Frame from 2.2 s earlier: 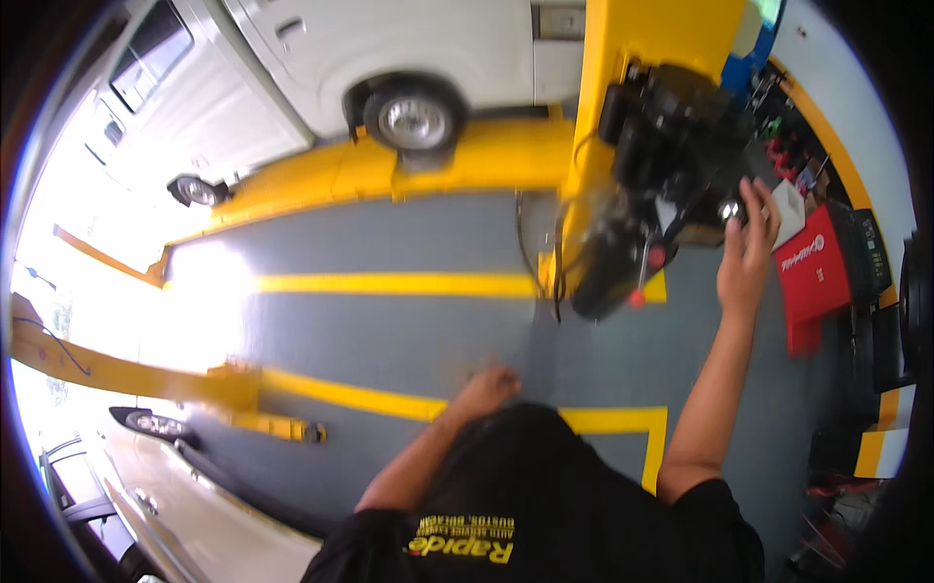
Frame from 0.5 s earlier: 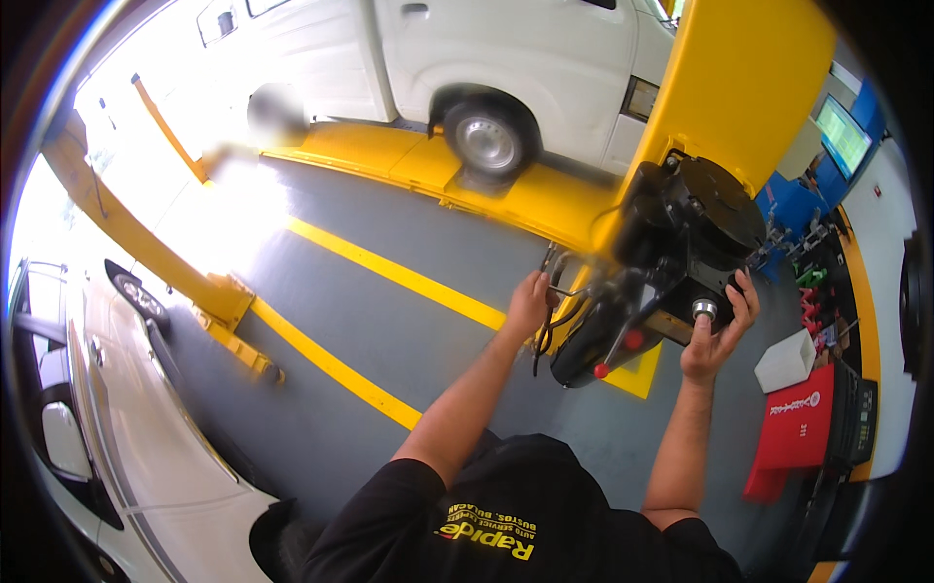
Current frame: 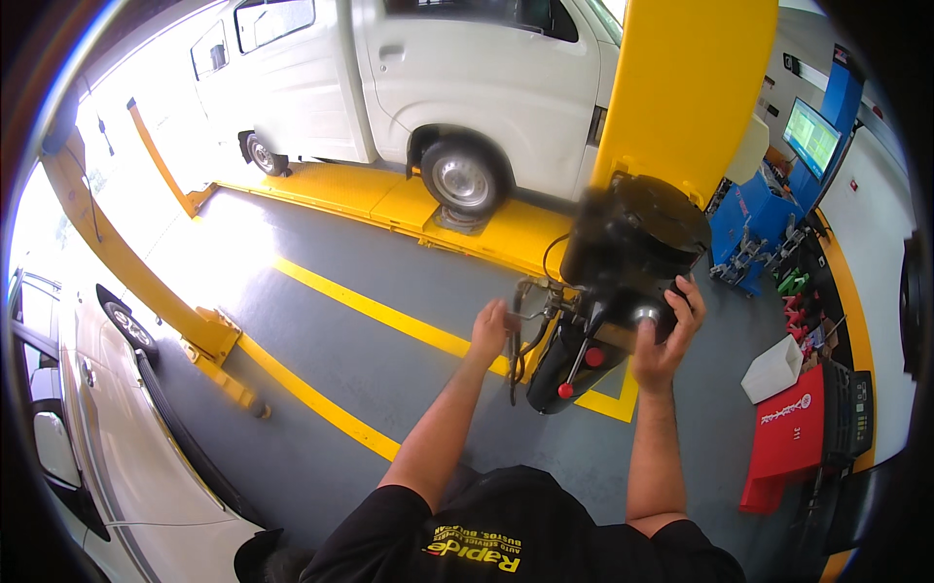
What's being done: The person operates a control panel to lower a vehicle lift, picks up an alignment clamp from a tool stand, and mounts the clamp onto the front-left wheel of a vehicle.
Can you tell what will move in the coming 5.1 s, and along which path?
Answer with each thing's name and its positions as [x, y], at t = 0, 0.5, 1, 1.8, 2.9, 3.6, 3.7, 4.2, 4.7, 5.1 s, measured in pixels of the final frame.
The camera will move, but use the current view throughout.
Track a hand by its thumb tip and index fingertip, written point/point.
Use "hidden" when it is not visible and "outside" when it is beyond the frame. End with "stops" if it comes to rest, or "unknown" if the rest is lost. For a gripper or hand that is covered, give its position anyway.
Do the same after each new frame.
left hand: [502, 302]/[510, 312] [503, 300]/[511, 313] [504, 300]/[513, 315] [506, 301]/[514, 313] [495, 320]/[503, 324] [366, 543]/[367, 538] [380, 519]/[375, 516] [398, 479]/[395, 483] [399, 515]/[404, 522] [413, 469]/[408, 465]

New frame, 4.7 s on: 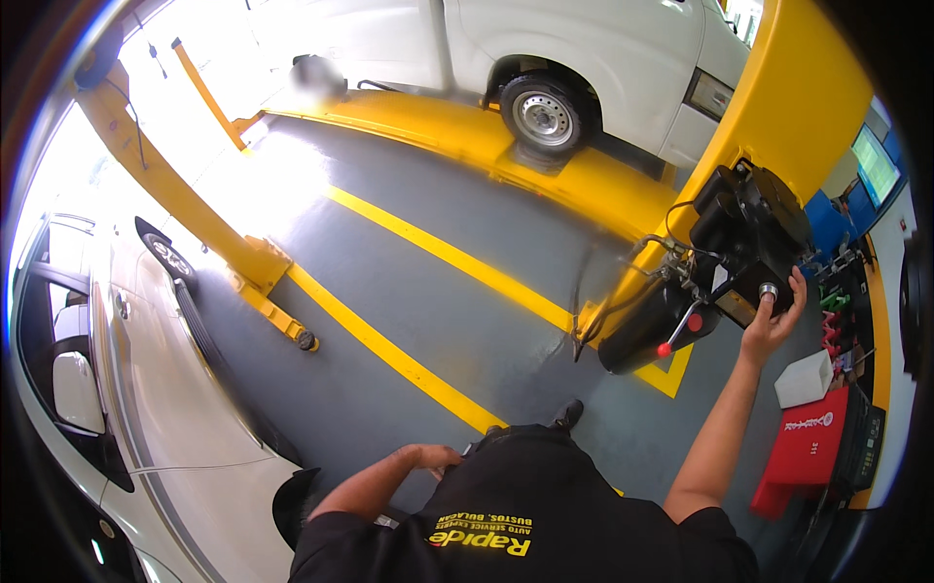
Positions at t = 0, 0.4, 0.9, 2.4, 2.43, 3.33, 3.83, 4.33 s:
left hand: [468, 462]/[468, 469] [483, 414]/[477, 410] [414, 466]/[413, 465] [429, 310]/[428, 316] [425, 312]/[423, 318] [440, 345]/[438, 345] [425, 381]/[417, 383] [422, 378]/[419, 382]
right hand: [772, 292]/[791, 276] [770, 290]/[789, 273] [772, 302]/[792, 286] [782, 356]/[804, 357] [783, 356]/[804, 356] [784, 338]/[806, 334] [787, 319]/[805, 305] [781, 319]/[803, 305]

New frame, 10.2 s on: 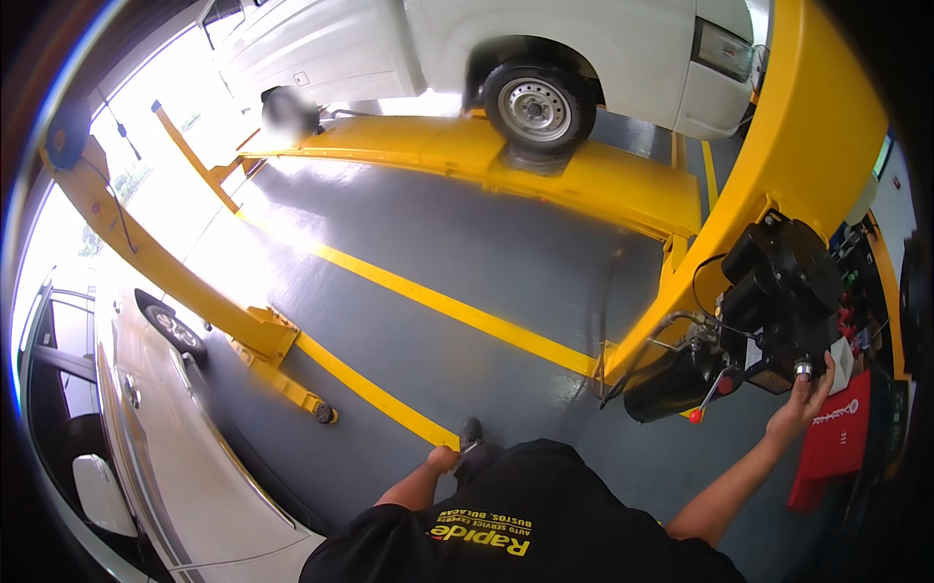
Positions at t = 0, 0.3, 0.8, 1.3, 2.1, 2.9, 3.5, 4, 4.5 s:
left hand: [460, 453]/[457, 458] [460, 455]/[457, 460] [460, 457]/[456, 460] [461, 456]/[455, 461] [407, 435]/[408, 431] [449, 314]/[450, 317] [477, 281]/[477, 285] [491, 264]/[488, 265] [516, 211]/[516, 219]
right hand: [806, 373]/[826, 353] [806, 373]/[826, 352] [805, 372]/[826, 351] [811, 373]/[828, 352] [812, 389]/[841, 376] [826, 509]/[832, 499] [804, 481]/[812, 466] [805, 537]/[808, 533] [560, 362]/[557, 363]

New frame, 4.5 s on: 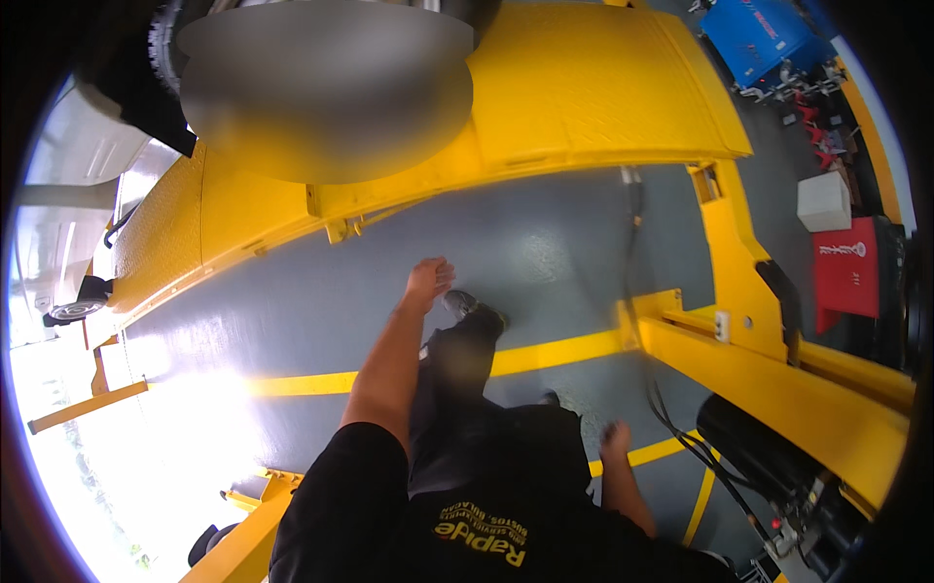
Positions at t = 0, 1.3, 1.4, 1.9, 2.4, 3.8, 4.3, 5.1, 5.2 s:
yellow lift lock lever with red tip: [385, 216] [425, 207] hidden hidden hidden hidden hidden hidden hidden
left hand: [444, 257]/[449, 262] [455, 221]/[457, 213] [441, 231]/[447, 233] [535, 417]/[531, 409] [483, 537]/[480, 530] unknown
right hand: [618, 419]/[615, 422] [608, 296]/[604, 288] [673, 365]/[673, 350] unknown

